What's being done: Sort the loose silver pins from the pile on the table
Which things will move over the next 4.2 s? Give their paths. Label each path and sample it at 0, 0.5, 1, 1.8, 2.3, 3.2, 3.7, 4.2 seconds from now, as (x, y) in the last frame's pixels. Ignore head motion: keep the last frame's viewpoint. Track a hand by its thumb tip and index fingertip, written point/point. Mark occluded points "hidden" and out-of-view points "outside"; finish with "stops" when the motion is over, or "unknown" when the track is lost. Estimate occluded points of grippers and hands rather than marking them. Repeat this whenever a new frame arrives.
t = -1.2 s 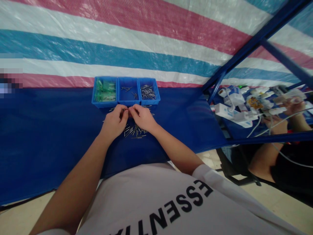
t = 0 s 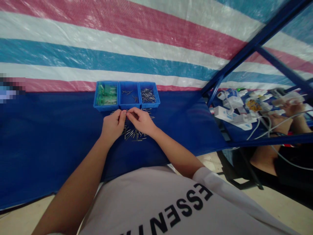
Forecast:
silver pin: (127, 112) (127, 112) (130, 110) (127, 111) (127, 110) (128, 111) (131, 109) (145, 101)
left hand: (125, 112)/(123, 120) (125, 113)/(126, 115) (129, 114)/(128, 109) (123, 112)/(124, 116) (123, 112)/(124, 113) (125, 112)/(125, 112) stops
right hand: (127, 114)/(126, 115) (128, 114)/(126, 114) (130, 109)/(129, 111) (127, 111)/(128, 110) (128, 112)/(128, 110) (128, 111)/(129, 109) (131, 109)/(132, 108) (146, 100)/(146, 99)

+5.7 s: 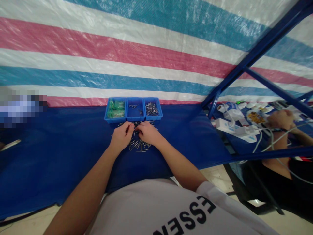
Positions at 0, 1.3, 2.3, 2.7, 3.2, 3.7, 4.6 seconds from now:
silver pin: (135, 129) (135, 124) stops
right hand: (140, 132)/(135, 131) (135, 124)/(136, 123) (135, 124)/(137, 123) (134, 126)/(135, 125) (136, 123)/(135, 122) (133, 127)/(132, 125) (135, 124)/(134, 125)

